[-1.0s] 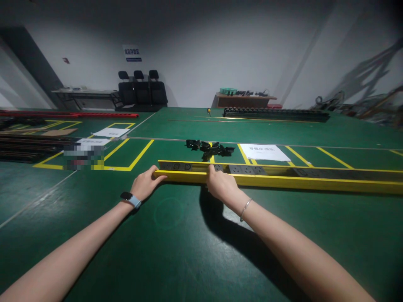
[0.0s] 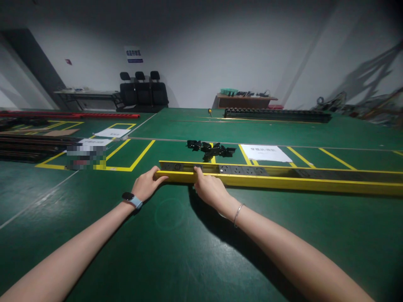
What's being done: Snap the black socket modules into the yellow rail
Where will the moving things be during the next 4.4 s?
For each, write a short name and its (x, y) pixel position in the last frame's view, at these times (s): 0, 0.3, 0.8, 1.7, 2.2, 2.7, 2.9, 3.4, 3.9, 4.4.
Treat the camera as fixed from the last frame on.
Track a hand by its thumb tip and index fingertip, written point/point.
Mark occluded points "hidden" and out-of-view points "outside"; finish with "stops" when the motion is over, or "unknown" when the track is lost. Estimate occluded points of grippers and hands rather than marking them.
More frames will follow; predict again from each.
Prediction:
long yellow rail: (276, 180) (277, 179) (276, 179) (273, 180) (274, 180) (272, 180) (273, 180) (278, 179) (314, 179) (331, 177)
black square-outlet socket module: (199, 169) (202, 169) (215, 168) (272, 168) stops
black square-outlet socket module: (177, 167) (177, 167) (177, 167) (190, 169) (260, 168) stops
black pin-hole socket module: (166, 166) (166, 166) (166, 166) (166, 166) (166, 166) (172, 167) (189, 168) (194, 168) (249, 167) (249, 167)
left hand: (167, 177)/(161, 176) (167, 177)/(161, 175) (167, 177)/(161, 176) (166, 177)/(160, 175) (166, 177)/(160, 174) (163, 177)/(159, 172) (165, 177)/(160, 174) (167, 177)/(161, 174) (218, 178)/(214, 174) (211, 153)/(209, 150)
right hand: (199, 182)/(197, 167) (199, 182)/(196, 169) (205, 179)/(207, 170) (190, 181)/(186, 168) (180, 183)/(177, 164) (166, 179)/(166, 174) (174, 181)/(177, 173) (185, 185)/(186, 174) (219, 181)/(220, 172) (228, 182)/(227, 169)

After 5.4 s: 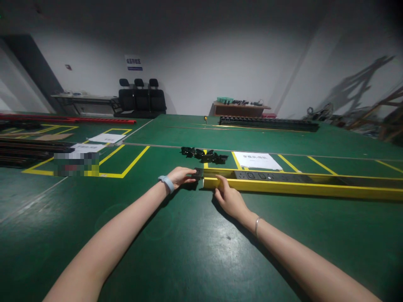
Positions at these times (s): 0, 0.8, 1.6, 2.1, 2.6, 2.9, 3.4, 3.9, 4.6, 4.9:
long yellow rail: (302, 185) (301, 186) (305, 185) (312, 185) (310, 185) (308, 185) (306, 185) stops
black square-outlet socket module: (198, 174) (200, 174) (216, 173) (228, 174) stops
black pin-hole socket module: hidden hidden hidden (203, 155) (193, 170) (197, 174) (198, 174) (200, 174) (215, 174) (219, 174)
left hand: (196, 172)/(198, 171) (202, 172)/(202, 173) (200, 161)/(203, 162) (208, 160)/(208, 155) (193, 171)/(191, 167) (196, 175)/(195, 168) (198, 175)/(196, 169) (201, 175)/(197, 168) (211, 174)/(211, 178) (215, 182)/(216, 179)
right hand: (218, 190)/(217, 177) (217, 190)/(217, 176) (217, 191)/(215, 173) (220, 187)/(225, 174) (221, 186)/(225, 172) (221, 187)/(227, 174) (221, 187)/(226, 173) (221, 187)/(226, 173) (221, 187)/(225, 172) (219, 190)/(218, 172)

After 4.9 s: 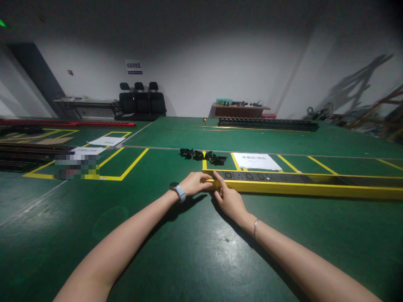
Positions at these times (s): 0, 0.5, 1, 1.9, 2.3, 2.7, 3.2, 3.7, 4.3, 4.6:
long yellow rail: (302, 186) (302, 185) (309, 185) (313, 186) (310, 186) (305, 187) (308, 187) (304, 186) stops
black socket module: hidden hidden hidden (198, 156) (195, 161) (196, 176) stops
left hand: (213, 184)/(214, 180) (195, 163)/(196, 162) (200, 161)/(199, 155) (203, 162)/(199, 153) (200, 165)/(196, 159) (196, 185)/(193, 169) (196, 182)/(193, 167) stops

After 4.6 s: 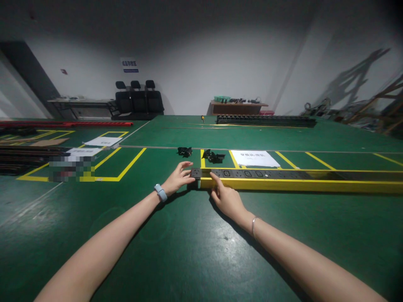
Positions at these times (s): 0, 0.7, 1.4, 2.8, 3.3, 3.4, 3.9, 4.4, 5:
long yellow rail: (300, 182) (302, 182) (285, 181) (240, 180) (241, 178) (242, 178) (242, 178) (243, 177) (246, 178)
black socket module: (196, 173) (206, 173) (168, 170) (168, 170) hidden hidden hidden hidden hidden
left hand: (195, 179)/(191, 165) (209, 186)/(201, 178) (168, 180)/(161, 171) (184, 175)/(182, 163) (109, 163)/(102, 163) (112, 163)/(106, 164) (111, 165)/(110, 165) stops
right hand: (214, 191)/(213, 174) (215, 189)/(221, 171) (216, 189)/(222, 170) unknown

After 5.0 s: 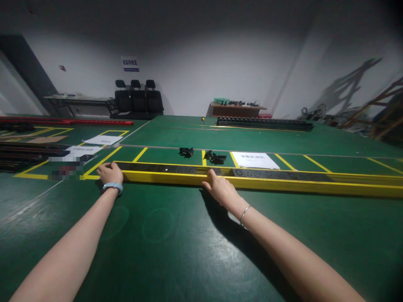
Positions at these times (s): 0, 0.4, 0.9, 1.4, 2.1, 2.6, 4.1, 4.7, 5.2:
long yellow rail: (247, 180) (248, 180) (247, 179) (248, 180) (249, 180) (249, 180) (262, 180) stops
left hand: (113, 165)/(111, 166) (113, 165)/(111, 165) (113, 165)/(111, 165) (113, 166)/(111, 165) (113, 166)/(111, 165) (113, 166)/(111, 165) (139, 165)/(136, 164) stops
right hand: (204, 182)/(209, 176) (212, 181)/(216, 176) (194, 186)/(192, 170) (193, 186)/(192, 172) (203, 185)/(204, 174) (207, 184)/(208, 174) (205, 182)/(207, 169) (209, 181)/(215, 174) (211, 182)/(221, 173)

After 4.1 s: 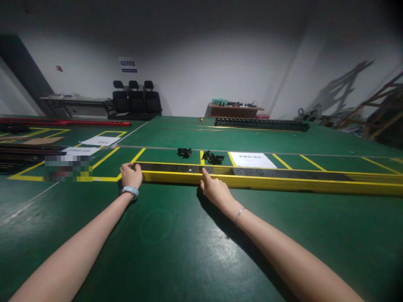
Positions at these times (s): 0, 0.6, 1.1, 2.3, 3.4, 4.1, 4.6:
black module with white indicator: (191, 169) (191, 169) (191, 169) (191, 170) (192, 170) (215, 170) (217, 171)
right hand: (203, 182)/(205, 169) (207, 181)/(213, 174) (208, 182)/(219, 173) (194, 185)/(194, 168) (195, 185)/(192, 170) (206, 181)/(209, 173) (199, 182)/(204, 169)

